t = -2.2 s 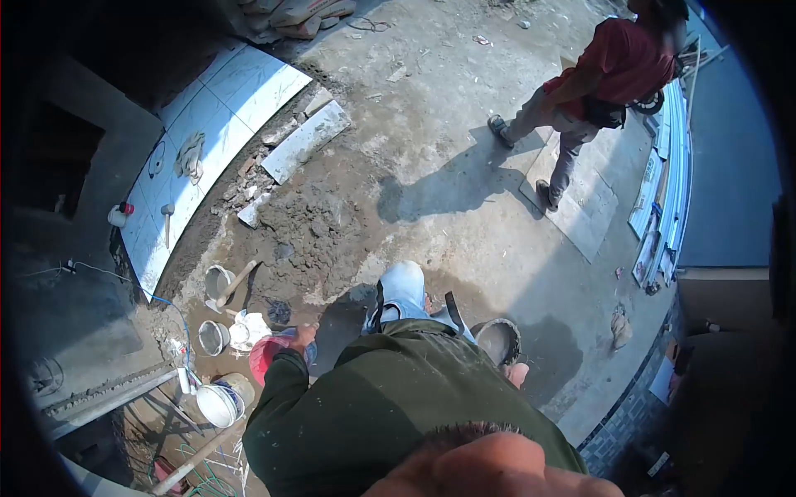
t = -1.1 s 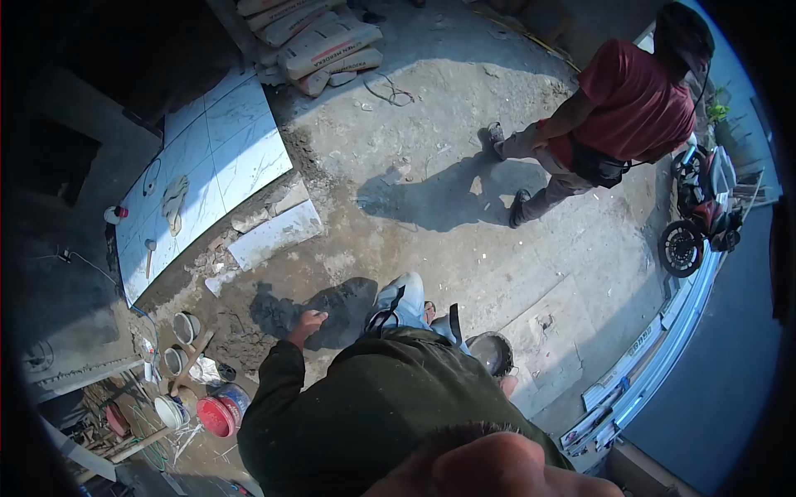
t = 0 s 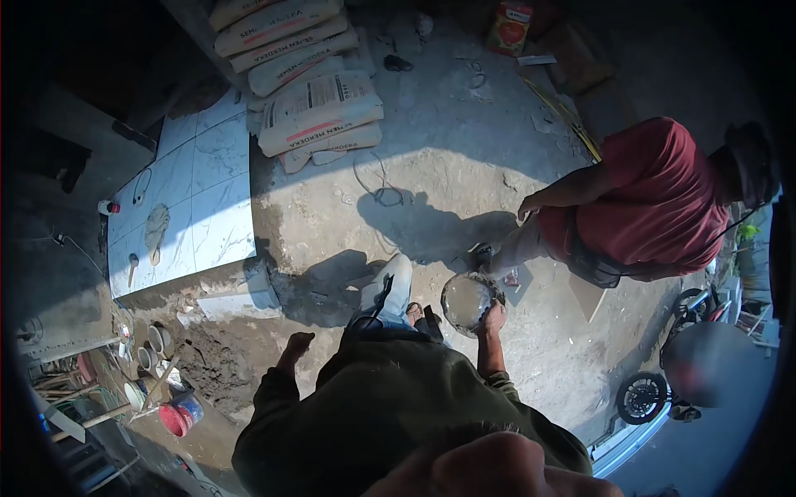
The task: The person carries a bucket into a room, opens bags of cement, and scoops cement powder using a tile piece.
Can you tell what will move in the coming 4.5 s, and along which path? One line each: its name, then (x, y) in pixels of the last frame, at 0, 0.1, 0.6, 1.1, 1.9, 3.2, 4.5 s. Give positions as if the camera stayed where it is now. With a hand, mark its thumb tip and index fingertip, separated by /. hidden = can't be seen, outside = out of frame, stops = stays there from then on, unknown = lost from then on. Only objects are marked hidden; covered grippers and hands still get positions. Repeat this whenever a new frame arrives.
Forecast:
black mortar bucket: (470, 302) (474, 266) (472, 57) outside outside outside outside
left hand: (314, 336)/(311, 340) (321, 332)/(321, 340) (324, 170)/(324, 179) (360, 84)/(358, 98) (357, 18)/(357, 34) outside outside
right hand: (494, 300)/(491, 304) (497, 261)/(496, 266) (501, 51)/(500, 54) outside outside outside outside

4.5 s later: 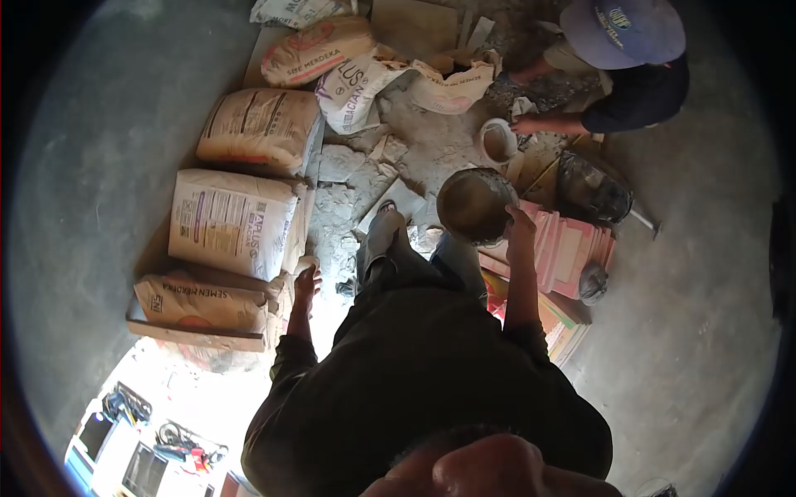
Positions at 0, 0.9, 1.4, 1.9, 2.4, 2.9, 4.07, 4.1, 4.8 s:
black mortar bucket: (476, 206) (493, 172) (489, 158) (452, 144) (438, 139) (435, 134) stops
left hand: (312, 266)/(315, 267) (422, 294)/(420, 296) (419, 236)/(420, 241) (413, 251)/(419, 256) (441, 269)/(447, 275) (445, 259)/(452, 266) (411, 222)/(416, 229) (413, 232)/(421, 241) (386, 208)/(396, 214)
right hand: (512, 208)/(507, 211) (518, 164)/(515, 166) (502, 149)/(502, 151) (455, 138)/(457, 139) (441, 138)/(441, 136) (440, 134)/(437, 130) (482, 128)/(479, 130) (488, 127)/(484, 130) (476, 114)/(475, 112)

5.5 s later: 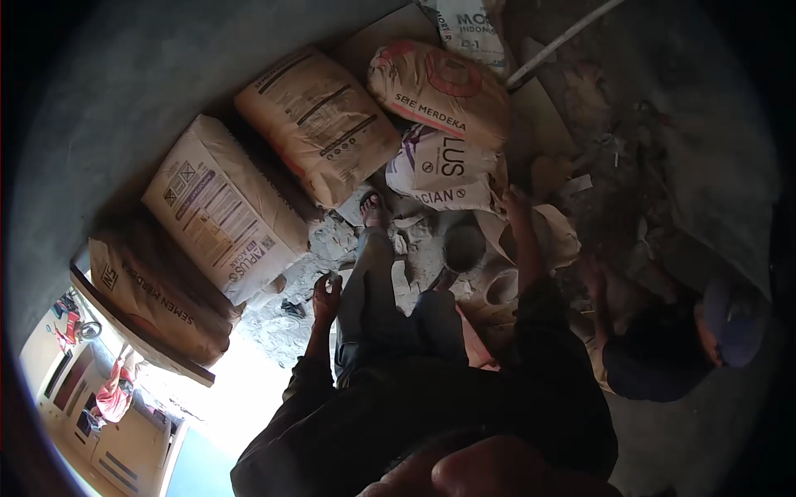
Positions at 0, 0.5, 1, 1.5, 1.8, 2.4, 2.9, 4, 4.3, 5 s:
brown cement bag with red logo: (440, 92) (440, 92) (440, 92) (437, 97) (434, 96) (440, 93) (437, 89) (434, 102) (434, 103) (432, 114)
left hand: (339, 279)/(330, 275) (315, 178)/(301, 169) (323, 153)/(296, 136) (327, 115)/(282, 124) (329, 115)/(282, 125) (326, 112)/(281, 121) (320, 112)/(282, 121) (325, 119)/(281, 126) (323, 120)/(278, 127) (454, 138)/(444, 139)
right hand: (502, 192)/(505, 190) (513, 187)/(508, 191) (502, 140)/(507, 153) (507, 123)/(508, 141) (501, 118)/(493, 126) (503, 128)/(502, 138) (492, 121)/(496, 130) (488, 130)/(492, 141) (507, 122)/(506, 133) (506, 99)/(495, 98)

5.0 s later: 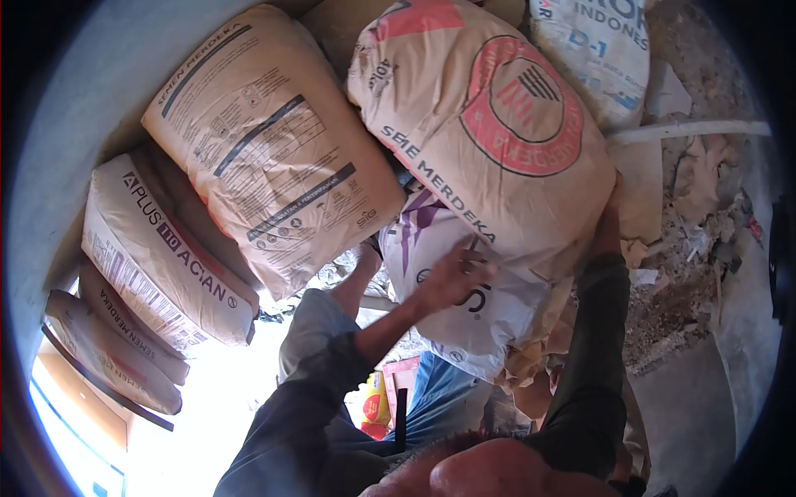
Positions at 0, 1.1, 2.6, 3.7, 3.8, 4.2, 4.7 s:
brown cement bag with red logo: (483, 134) (468, 110) (307, 17) stops
white and purple Aplus bag: (466, 292) (466, 292) (482, 278) (464, 293) (460, 295) (472, 301) (493, 287)
left hand: (490, 269)/(476, 242) (379, 250)/(390, 253) (385, 285)/(398, 273) (385, 401)/(373, 398) (371, 405)/(361, 404) (504, 425)/(497, 409) (426, 413)/(418, 359)
right hand: (613, 167)/(596, 155) (638, 178)/(623, 187) (562, 371)/(577, 360) (556, 380)/(546, 382) (555, 383)/(543, 382) (553, 388)/(546, 387) (607, 365)/(592, 359)

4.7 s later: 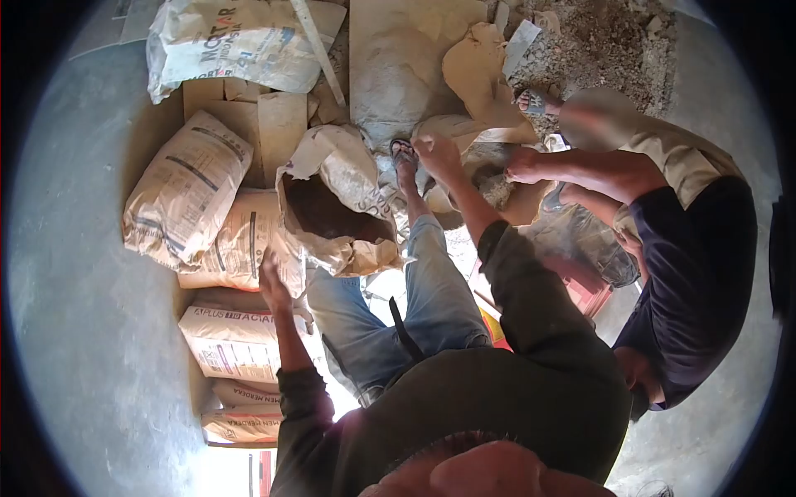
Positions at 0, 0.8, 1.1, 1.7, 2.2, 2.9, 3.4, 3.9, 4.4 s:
rectangular tile piece: hidden (453, 84) (453, 84) (453, 84) (436, 94) (398, 69) (316, 168) (263, 308) (353, 261)
torn brown paper scrap: (478, 68) (505, 63) (498, 83) stops
left hand: (266, 263)/(268, 249) (314, 331)/(307, 335) (319, 342)/(311, 346) (325, 349)/(320, 355) (326, 348)/(322, 354) (263, 306)/(263, 307) (247, 244)/(248, 226) (234, 299)/(251, 289) (320, 257)/(338, 246)
right hand: (416, 139)/(423, 145) (476, 96)/(479, 95) (464, 87)/(465, 81) (447, 88)/(446, 80) (445, 92)/(441, 85) (413, 64)/(426, 65) (380, 161)/(383, 157) (328, 286)/(324, 271) (388, 259)/(385, 228)

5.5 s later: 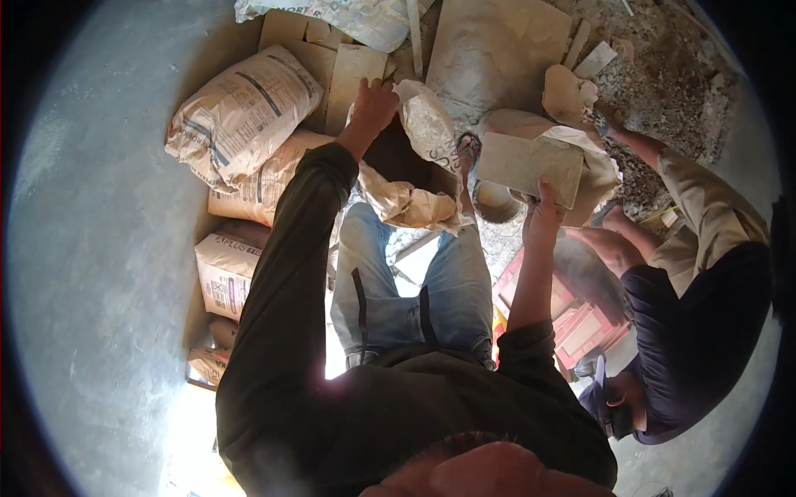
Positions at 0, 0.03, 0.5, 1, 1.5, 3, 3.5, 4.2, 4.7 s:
white and purple Aplus bag: (410, 155) (410, 155) (395, 152) (397, 153) (401, 156) stops
rectangular tile piece: (529, 169) (528, 169) (533, 164) (468, 105) hidden hidden hidden hidden hidden
left hand: (389, 109)/(390, 93) (389, 107)/(388, 94) (357, 86)/(357, 84) (399, 106)/(390, 111) (433, 124)/(427, 134) (418, 133)/(414, 134) (430, 150)/(422, 154) (457, 195)/(446, 189) (417, 276)/(412, 263)
right hand: (546, 181)/(561, 172) (546, 181)/(560, 171) (549, 175)/(561, 165) (472, 99)/(486, 71) (419, 91)/(413, 79) (411, 93)/(417, 87) (411, 95)/(415, 90) (415, 72)/(421, 68) (425, 64)/(431, 63)

